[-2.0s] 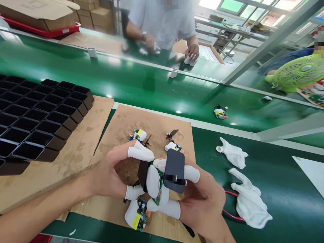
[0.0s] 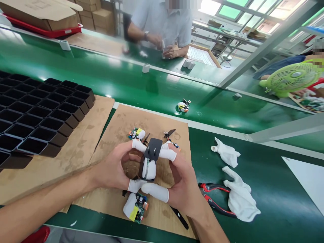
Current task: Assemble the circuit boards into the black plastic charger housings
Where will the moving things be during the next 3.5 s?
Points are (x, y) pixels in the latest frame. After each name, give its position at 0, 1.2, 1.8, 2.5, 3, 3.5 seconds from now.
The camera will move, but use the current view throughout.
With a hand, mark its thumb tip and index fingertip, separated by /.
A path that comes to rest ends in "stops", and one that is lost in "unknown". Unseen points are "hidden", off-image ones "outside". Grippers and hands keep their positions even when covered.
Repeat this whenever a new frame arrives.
black plastic charger housing: (143, 167) (143, 165) (142, 166) (141, 165) (157, 186) hidden
circuit board with black plug cap: (150, 162) (149, 162) (147, 163) (148, 159) (159, 147) outside
left hand: (145, 189)/(151, 154) (140, 172)/(149, 153) (140, 173)/(148, 154) (143, 183)/(145, 153) (164, 205)/(149, 165) unknown
right hand: (138, 189)/(147, 152) (146, 167)/(148, 154) (151, 165)/(146, 149) (134, 193)/(143, 149) (189, 172)/(155, 159) outside

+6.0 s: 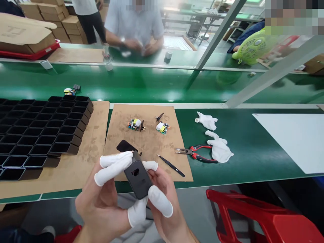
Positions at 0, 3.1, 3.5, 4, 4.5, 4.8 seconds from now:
black plastic charger housing: (138, 175) (136, 172) (135, 164) (134, 146) (134, 144) (137, 142)
circuit board with black plug cap: (127, 148) (141, 165) (138, 157) (134, 140) (134, 139) (137, 138)

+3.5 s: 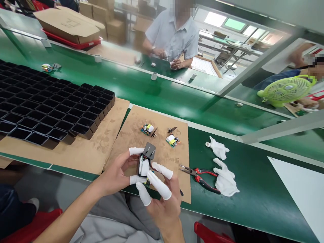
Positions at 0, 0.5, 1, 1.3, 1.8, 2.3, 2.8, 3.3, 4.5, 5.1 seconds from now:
black plastic charger housing: (141, 167) (143, 150) (142, 147) (146, 147) (148, 148) (155, 146) (157, 149) (155, 154) (157, 159) (157, 162)
circuit board with black plug cap: (146, 161) (145, 145) (143, 143) (147, 143) (149, 144) (158, 139) (161, 144) (159, 148) (160, 153) (165, 156)
left hand: (146, 180)/(145, 152) (141, 157)/(143, 146) (145, 155)/(140, 141) (149, 155)/(145, 141) (149, 155)/(147, 142) (149, 154)/(147, 140) (145, 145)/(143, 139) stops
right hand: (146, 182)/(147, 173) (149, 162)/(143, 153) (171, 174)/(169, 173) (165, 159)/(162, 147) (157, 148)/(157, 142) (159, 153)/(154, 143) (161, 158)/(157, 148) (160, 163)/(155, 154) (162, 168)/(156, 160) (168, 167)/(168, 158)

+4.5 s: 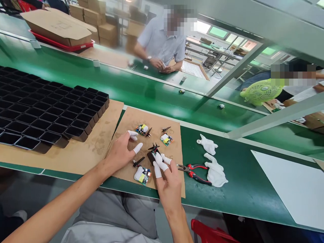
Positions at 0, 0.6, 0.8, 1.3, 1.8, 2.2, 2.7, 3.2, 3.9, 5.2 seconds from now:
black plastic charger housing: (152, 157) (152, 159) (174, 163) (177, 169) (156, 158) (155, 155) (153, 157) (155, 159) (152, 157) (154, 152)
circuit board with black plug cap: (155, 151) (159, 153) (173, 147) (172, 149) (162, 153) (159, 149) (156, 151) (162, 154) (161, 151) (159, 149)
left hand: (139, 144)/(137, 138) (139, 144)/(136, 138) (139, 144)/(136, 139) (139, 145)/(136, 138) (139, 145)/(137, 139) (139, 145)/(137, 139) (139, 145)/(137, 139) (143, 150)/(141, 147) (152, 151)/(155, 161) (158, 163)/(153, 147)
right hand: (157, 166)/(152, 158) (162, 164)/(162, 156) (179, 166)/(176, 158) (179, 171)/(172, 161) (162, 166)/(162, 158) (159, 166)/(156, 156) (159, 168)/(154, 159) (163, 165)/(166, 159) (169, 146)/(162, 136) (162, 153)/(162, 148)

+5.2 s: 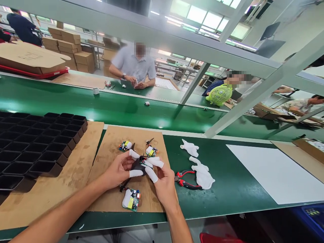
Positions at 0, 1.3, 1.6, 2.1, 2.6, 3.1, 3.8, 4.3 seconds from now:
black plastic charger housing: (138, 167) (131, 186) (130, 187) (138, 168) (135, 169) (137, 168) (137, 167) (139, 169)
circuit board with black plug cap: (143, 162) (135, 185) (134, 184) (140, 166) (137, 167) (138, 166) (138, 166) (142, 162)
left hand: (144, 178)/(137, 161) (125, 184)/(135, 177) (124, 187)/(132, 176) (142, 178)/(137, 164) (140, 175)/(137, 165) (140, 175)/(138, 167) (139, 174)/(136, 167) (136, 163)/(136, 152)
right hand: (145, 166)/(145, 161) (140, 191)/(141, 170) (139, 185)/(146, 167) (143, 173)/(142, 166) (145, 176)/(135, 167) (148, 175)/(136, 166) (144, 177)/(134, 170) (146, 167)/(145, 161)

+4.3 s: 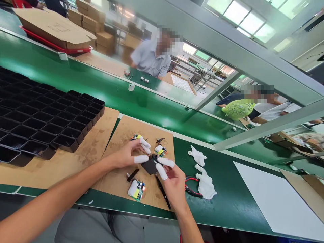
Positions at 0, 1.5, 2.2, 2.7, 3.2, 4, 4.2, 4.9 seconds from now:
circuit board with black plug cap: (154, 160) (148, 162) (150, 160) (148, 163) (148, 163) (147, 162) (147, 161) (149, 163)
left hand: (149, 161)/(148, 149) (148, 168)/(150, 164) (141, 144)/(144, 142) (140, 143)/(144, 141) (147, 170)/(149, 163) (147, 169)/(148, 163) (146, 168)/(148, 163) (150, 163)/(151, 162)
right hand: (157, 166)/(156, 160) (151, 173)/(147, 163) (153, 169)/(148, 162) (150, 173)/(146, 167) (151, 171)/(147, 165) (152, 175)/(145, 166) stops

